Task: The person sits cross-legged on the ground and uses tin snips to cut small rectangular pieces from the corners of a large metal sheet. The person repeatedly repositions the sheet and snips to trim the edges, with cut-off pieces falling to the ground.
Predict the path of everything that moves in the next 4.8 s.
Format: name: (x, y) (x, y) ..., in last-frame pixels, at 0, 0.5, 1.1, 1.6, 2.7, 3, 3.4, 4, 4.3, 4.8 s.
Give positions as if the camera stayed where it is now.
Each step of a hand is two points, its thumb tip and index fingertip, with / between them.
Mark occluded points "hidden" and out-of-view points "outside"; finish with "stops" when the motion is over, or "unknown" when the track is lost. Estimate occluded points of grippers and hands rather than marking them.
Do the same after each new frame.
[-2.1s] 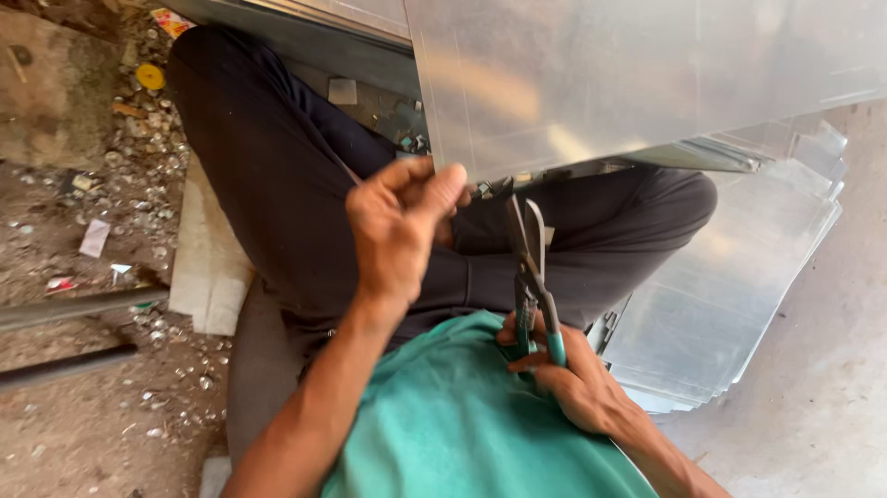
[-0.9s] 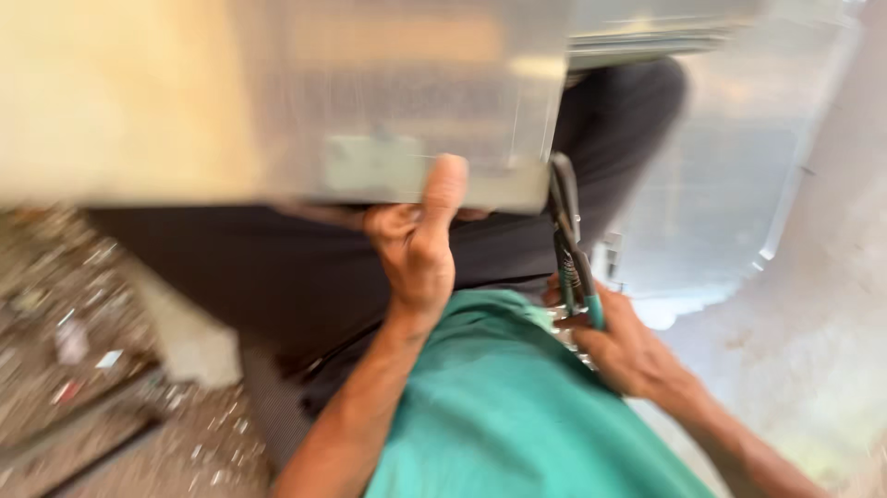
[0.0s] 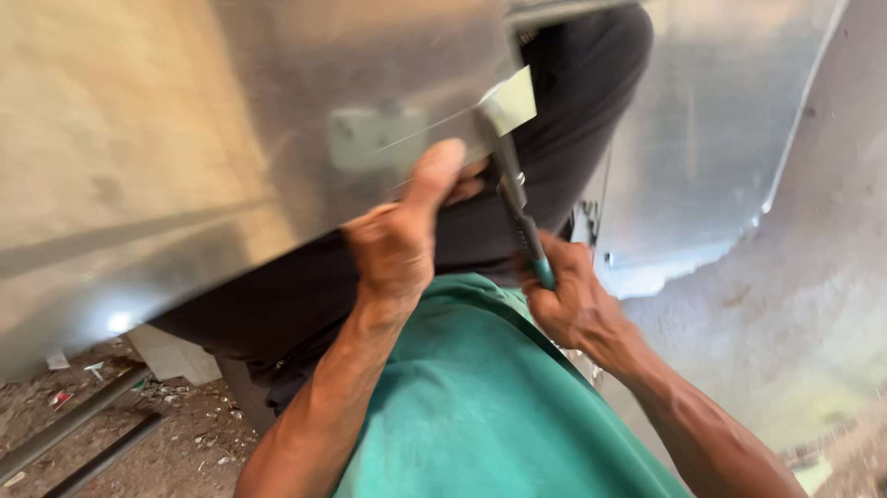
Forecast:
tin snips with teal handles: (516, 196) (494, 227) (397, 250) (405, 242) (521, 207) (523, 211) (519, 223) (454, 248) (395, 231) (403, 225)
large metal sheet: (236, 131) (174, 161) (333, 105) (331, 109) (281, 86) (257, 82) (234, 101) (381, 62) (345, 75) (374, 78)
left hand: (438, 159)/(441, 147) (163, 244)/(186, 200) (251, 228)/(255, 215) (205, 171)/(237, 206) (491, 148)/(494, 128) (459, 129)/(455, 117) (198, 202)/(203, 189) (262, 202)/(273, 185) (248, 210)/(257, 191) (181, 101)/(238, 173)
right hand: (541, 274)/(536, 270) (536, 287)/(528, 289) (451, 360)/(398, 306) (441, 328)/(429, 325) (506, 295)/(492, 275) (552, 281)/(553, 271) (548, 290)/(541, 289) (498, 348)/(444, 297) (446, 337)/(399, 291) (443, 324)/(439, 319)

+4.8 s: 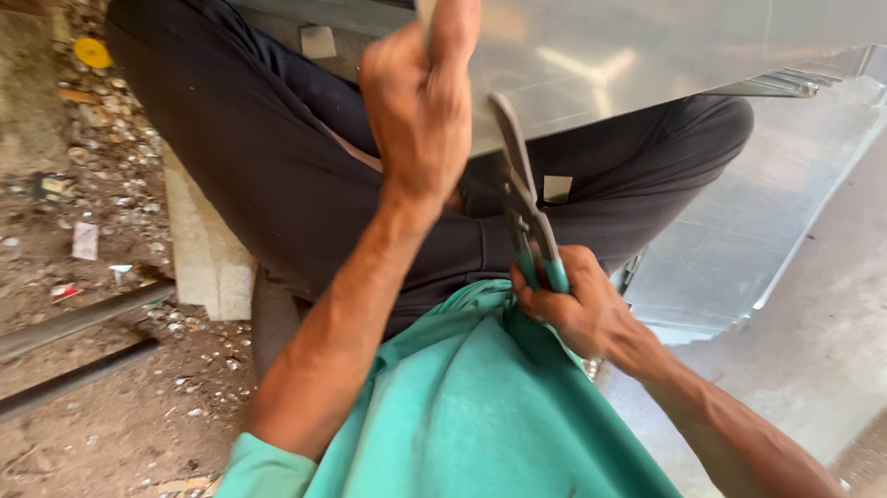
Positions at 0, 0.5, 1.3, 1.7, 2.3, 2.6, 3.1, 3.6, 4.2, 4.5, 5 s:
tin snips with teal handles: (525, 205) (609, 236) (612, 237) (605, 240) (542, 211) (548, 207) (611, 267) (630, 233) (597, 234) (603, 244) (586, 285)
large metal sheet: (638, 55) (403, 60) (358, 56) (370, 45) (647, 68) (651, 66) (464, 50) (427, 53) (421, 16) outside (742, 151)
left hand: (451, 19)/(441, 105) (629, 146)/(619, 130) (630, 137)/(598, 119) (205, 109)/(234, 68) (498, 139)/(497, 130) (501, 142)/(499, 135) (528, 132)/(517, 170) (638, 163)/(633, 149) (593, 148)/(582, 133) (610, 182)/(583, 128) (739, 248)/(734, 240)
right hand: (537, 307)/(532, 302) (593, 331)/(565, 273) (618, 298)/(610, 289) (605, 310)/(594, 310) (554, 316)/(519, 266) (551, 301)/(540, 294) (613, 344)/(589, 310) (605, 315)/(585, 262) (617, 297)/(614, 282) (605, 310)/(593, 297) (575, 319)/(568, 310)

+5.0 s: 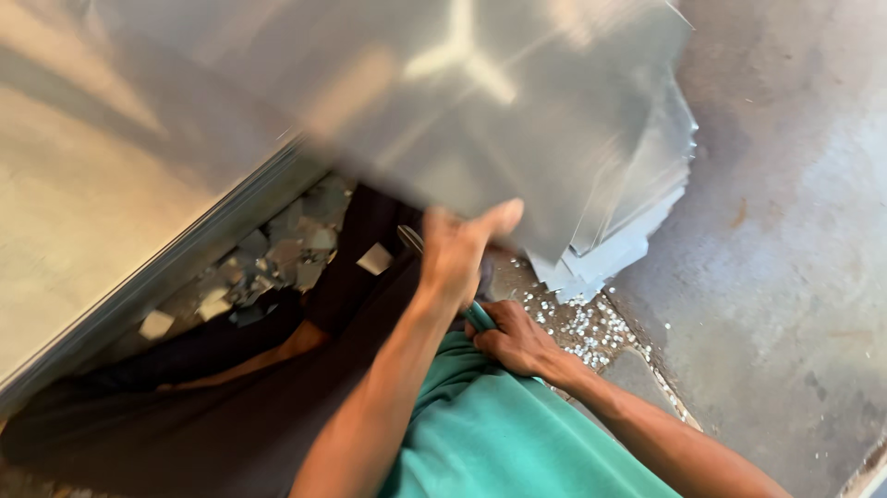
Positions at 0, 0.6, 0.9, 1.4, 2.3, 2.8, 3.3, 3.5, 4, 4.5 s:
tin snips with teal handles: (471, 307) (465, 259) (441, 255) (362, 332) (339, 312) (421, 295) (401, 268) (412, 263) (436, 275) (351, 308)
large metal sheet: (485, 111) (544, 116) stops
large metal sheet: (118, 152) (118, 152) (192, 162) (242, 139) (286, 152) (179, 327) (197, 321) (189, 315) (175, 320) (329, 142)
left hand: (509, 211)/(503, 206) (213, 242)/(173, 218) (44, 384)/outside (158, 402)/(171, 380) (78, 347)/(155, 360) (271, 287)/(278, 282) (309, 261)/(305, 256) (290, 277)/(277, 270) outside/(54, 453) (215, 346)/(217, 333)
right hand: (482, 343)/(476, 337) (490, 324)/(484, 318) (488, 313)/(473, 301) (437, 396)/(384, 369) (392, 372)/(392, 376) (461, 371)/(420, 334) (442, 343)/(420, 331) (466, 303)/(460, 296) (481, 323)/(476, 327) (422, 386)/(370, 356)

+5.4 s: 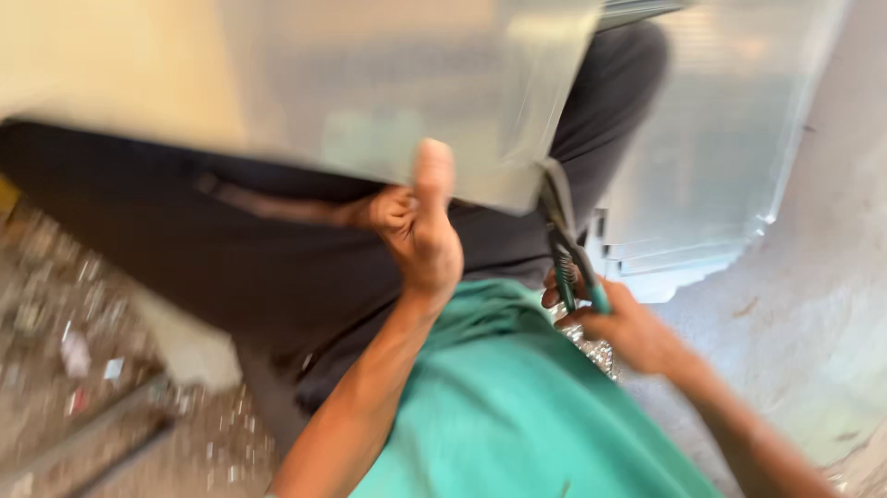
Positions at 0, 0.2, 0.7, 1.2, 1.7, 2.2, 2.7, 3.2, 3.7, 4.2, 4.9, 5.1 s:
tin snips with teal handles: (567, 242) (571, 242) (562, 197) (567, 213) (499, 235) (443, 209) (464, 223) (532, 197) (519, 183) (519, 209) (443, 209) (446, 204)
large metal sheet: (333, 83) (334, 93) (336, 75) (312, 62) (479, 31) (487, 36) (459, 42) (282, 110) (255, 88) (215, 100) (478, 38) (476, 38)
left hand: (449, 152)/(454, 162) (545, 144)/(543, 134) (551, 134)/(549, 128) (374, 153)/(381, 126) (358, 165)/(370, 172) (340, 170)/(337, 159) (275, 109)/(316, 170) (502, 124)/(503, 113) (449, 119)/(450, 114) (30, 243)/(57, 208) (344, 171)/(346, 164) (329, 167)/(337, 167)
right hand: (577, 325)/(545, 284) (565, 328)/(535, 278) (550, 277)/(538, 259) (577, 277)/(571, 273) (532, 318)/(501, 291) (486, 306)/(448, 274) (518, 294)/(496, 281) (541, 296)/(506, 246) (563, 248)/(560, 244) (542, 276)/(535, 278) (490, 307)/(450, 272) (485, 289)/(465, 283)

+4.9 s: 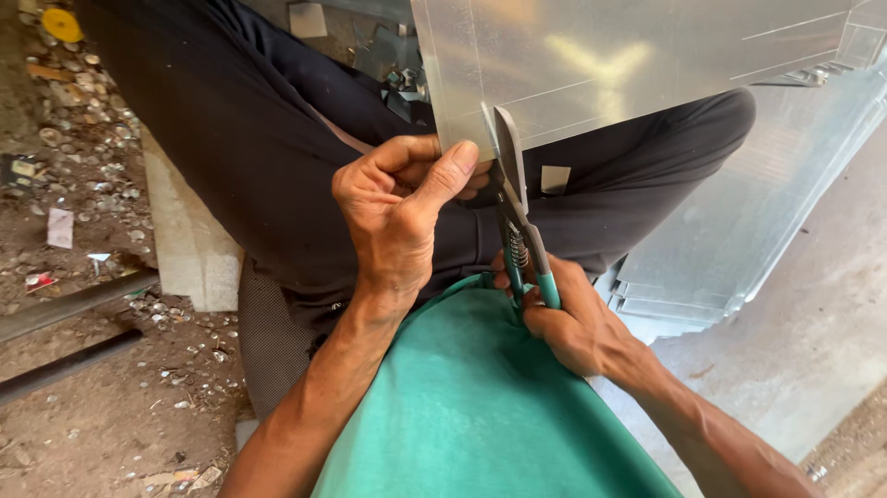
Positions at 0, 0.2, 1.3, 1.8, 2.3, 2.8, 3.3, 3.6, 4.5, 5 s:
tin snips with teal handles: (517, 214) (520, 210) (617, 242) (606, 274) (565, 294) (578, 282) (599, 226) (552, 231) (515, 213) (621, 242)
large metal sheet: (617, 62) (614, 61) (533, 45) outside (767, 141) (767, 202) stops
large metal sheet: hidden hidden hidden hidden outside outside outside outside (572, 27) (373, 46)
left hand: (468, 149)/(468, 144) (456, 141)/(457, 144) (665, 176)/(657, 166) (626, 187)/(611, 157) (688, 258)/(677, 250) (676, 243)/(681, 233) (444, 118)/(357, 50) (449, 147)/(452, 129) (424, 156)/(435, 148) (508, 129)/(508, 140)
right hand: (540, 321)/(504, 277) (535, 303)/(516, 291) (578, 313)/(568, 299) (586, 328)/(578, 322) (551, 323)/(544, 316) (556, 313)/(550, 304) (587, 303)/(579, 280) (560, 321)/(531, 289) (527, 303)/(516, 295) (609, 326)/(583, 283)

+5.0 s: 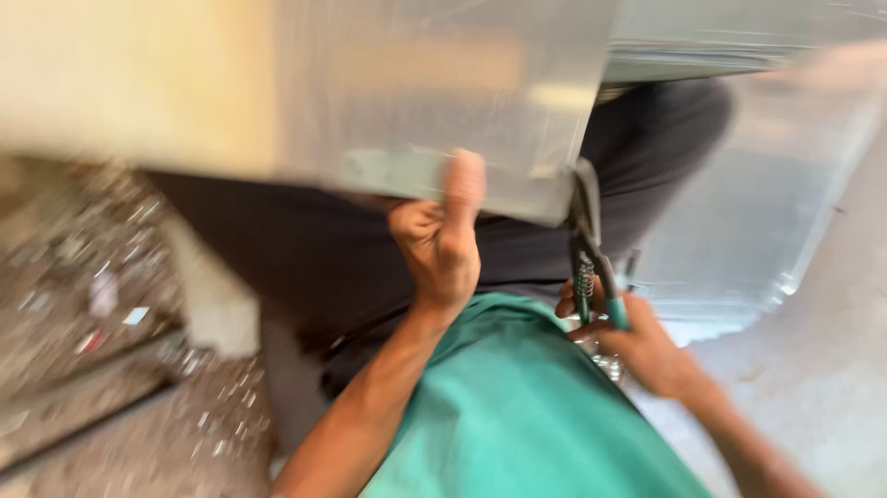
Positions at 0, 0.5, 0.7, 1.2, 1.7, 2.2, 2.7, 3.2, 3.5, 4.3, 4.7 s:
tin snips with teal handles: (590, 252) (562, 231) (565, 225) (541, 252) (498, 253) (479, 234) (582, 274) (589, 246) (583, 238) (572, 264) (523, 269)
large metal sheet: (326, 90) (380, 128) (379, 117) (318, 113) (524, 80) (496, 82) (414, 83) (456, 97) (436, 92) (390, 80) (584, 77)
left hand: (461, 155)/(464, 165) (544, 166)/(546, 158) (539, 168)/(540, 160) (322, 172)/(351, 151) (393, 186)/(400, 181) (383, 185)/(389, 189) (489, 165)/(499, 193) (600, 177)/(596, 166) (599, 174)/(590, 162) (134, 208)/(180, 146) (415, 176)/(418, 164)
right hand: (588, 335)/(560, 295) (562, 325)/(535, 284) (561, 301)/(551, 291) (568, 311)/(559, 305) (534, 364)/(480, 311) (500, 321)/(489, 315) (580, 357)/(549, 311) (571, 326)/(549, 284) (561, 313)/(549, 300) (569, 331)/(560, 331) (546, 367)/(496, 319)

